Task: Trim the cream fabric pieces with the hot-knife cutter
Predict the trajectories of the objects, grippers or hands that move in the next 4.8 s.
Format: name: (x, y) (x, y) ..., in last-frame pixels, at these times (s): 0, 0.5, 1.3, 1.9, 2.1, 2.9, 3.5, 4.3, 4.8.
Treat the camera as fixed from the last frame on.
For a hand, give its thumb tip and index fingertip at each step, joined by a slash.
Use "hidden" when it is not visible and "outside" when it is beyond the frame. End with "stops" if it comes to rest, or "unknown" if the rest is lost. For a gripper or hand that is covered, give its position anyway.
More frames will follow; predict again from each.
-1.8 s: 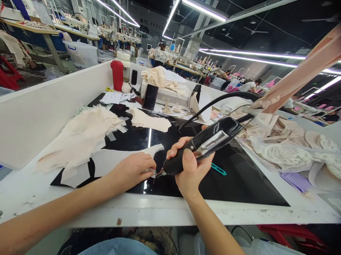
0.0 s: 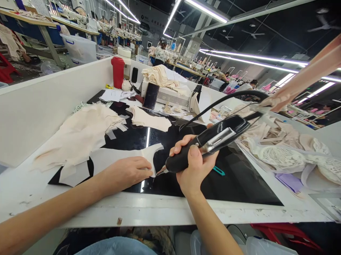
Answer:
black hot-knife cutter: (207, 145) (204, 144) (201, 144) (209, 146) (221, 135) (209, 133) stops
cream fabric piece: (126, 157) (126, 157) (126, 157) (128, 160) (123, 168) stops
left hand: (146, 173)/(149, 178) (146, 173)/(150, 177) (148, 174)/(152, 177) (146, 181)/(150, 183) (144, 191)/(147, 194) (162, 169)/(162, 171) (164, 165)/(159, 169) stops
right hand: (189, 143)/(202, 136) (187, 144)/(199, 138) (182, 144)/(194, 139) (190, 146)/(203, 141) (205, 134)/(216, 131) (193, 132)/(209, 124) (192, 132)/(210, 121) unknown

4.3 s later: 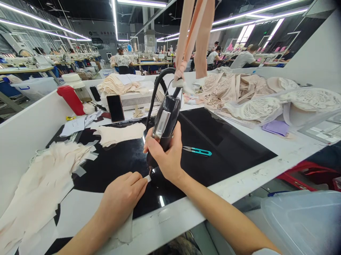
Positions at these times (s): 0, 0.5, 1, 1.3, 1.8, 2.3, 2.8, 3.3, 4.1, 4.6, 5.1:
black hot-knife cutter: (160, 132) (160, 132) (162, 134) (164, 136) (170, 136) (169, 136) (169, 137) (155, 139) (157, 137) (160, 136) (163, 138)
left hand: (145, 180)/(144, 186) (146, 180)/(145, 185) (145, 181)/(145, 184) (146, 181)/(146, 183) (139, 190)/(143, 189) (137, 191)/(142, 192) (131, 194)/(147, 190) stops

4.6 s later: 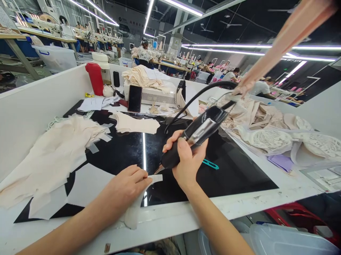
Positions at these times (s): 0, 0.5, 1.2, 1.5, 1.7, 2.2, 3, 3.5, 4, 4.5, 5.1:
black hot-knife cutter: (193, 136) (195, 139) (194, 143) (191, 145) (198, 142) (197, 144) (207, 157) (209, 161) (203, 160) (185, 146) (177, 143)
left hand: (138, 182)/(151, 183) (137, 183)/(152, 183) (137, 181)/(151, 182) (139, 181)/(152, 181) (139, 182)/(151, 182) (134, 185)/(148, 183) (124, 190)/(142, 185) (138, 196)/(143, 187) (148, 225)/(151, 188) (149, 229)/(151, 190) (147, 229)/(150, 192)
right hand: (177, 138)/(187, 135) (179, 141)/(189, 136) (178, 146)/(189, 142) (175, 147)/(185, 143) (180, 145)/(191, 141) (180, 146)/(190, 142) (180, 160)/(199, 151) (183, 163)/(204, 146) (180, 161)/(199, 145) (167, 149)/(180, 143) (161, 144)/(173, 141)

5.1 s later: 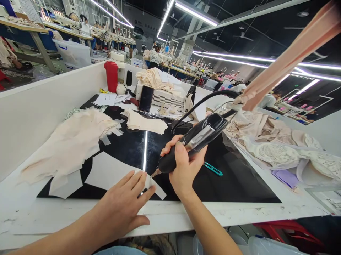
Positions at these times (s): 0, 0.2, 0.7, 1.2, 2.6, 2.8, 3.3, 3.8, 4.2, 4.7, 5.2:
black hot-knife cutter: (192, 142) (193, 141) (190, 142) (188, 139) (186, 140) (191, 142) (194, 145) (191, 141) (185, 139) stops
left hand: (149, 222)/(155, 188) (149, 222)/(155, 188) (146, 212)/(153, 187) (144, 216)/(153, 190) (147, 194)/(146, 182) (146, 191)/(146, 183) (141, 186)/(146, 184) (139, 191)/(146, 184) stops
right hand: (176, 141)/(187, 140) (175, 140)/(187, 139) (172, 142)/(185, 139) (171, 138)/(183, 136) (170, 139)/(182, 137) (175, 142)/(186, 137) (176, 144)/(188, 138) (173, 141)/(186, 134) (168, 139)/(181, 132) (167, 138)/(180, 133) (167, 141)/(178, 134)

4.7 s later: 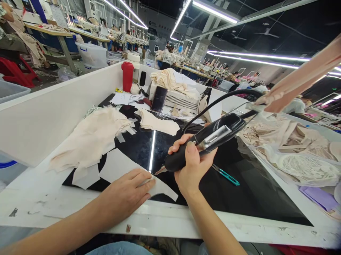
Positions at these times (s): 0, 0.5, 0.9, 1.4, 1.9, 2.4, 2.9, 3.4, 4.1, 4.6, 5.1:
black hot-knife cutter: (205, 142) (204, 143) (204, 144) (203, 144) (202, 144) (205, 146) (219, 154) (217, 155) (220, 158) stops
cream fabric piece: (133, 171) (133, 171) (133, 171) (133, 171) (133, 171) (134, 176) (133, 174) (131, 171) (132, 179) stops
left hand: (151, 191)/(157, 184) (152, 191)/(157, 183) (151, 193)/(156, 187) (149, 193)/(156, 186) (149, 193)/(157, 186) (144, 189)/(155, 186) unknown
right hand: (186, 140)/(200, 136) (187, 143)/(198, 137) (186, 143)/(198, 138) (186, 143)/(198, 140) (183, 143)/(195, 141) (189, 143)/(198, 142) (204, 150)/(214, 135) (200, 153)/(212, 140) (200, 157)/(214, 140) stops

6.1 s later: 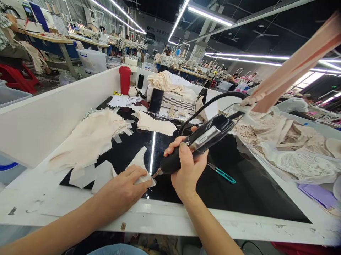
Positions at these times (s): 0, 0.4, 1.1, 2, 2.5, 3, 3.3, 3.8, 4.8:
black hot-knife cutter: (197, 144) (193, 141) (198, 149) (192, 144) (186, 140) (193, 146) (194, 148) (195, 148) (187, 140)
cream fabric piece: (125, 177) (125, 177) (125, 180) (125, 180) (125, 180) (129, 189) stops
left hand: (140, 184)/(153, 184) (140, 185)/(154, 183) (146, 191)/(151, 185) (144, 189)/(150, 184) (143, 190)/(149, 185) (142, 181)/(148, 178) (138, 175)/(147, 175) (135, 183)/(144, 178) (135, 191)/(145, 181)
right hand: (181, 142)/(191, 134) (176, 140)/(187, 133) (179, 149)/(192, 138) (173, 143)/(187, 131) (169, 139)/(182, 130) (174, 146)/(188, 133) (174, 147)/(188, 134) (174, 147)/(189, 135) (170, 139)/(182, 132)

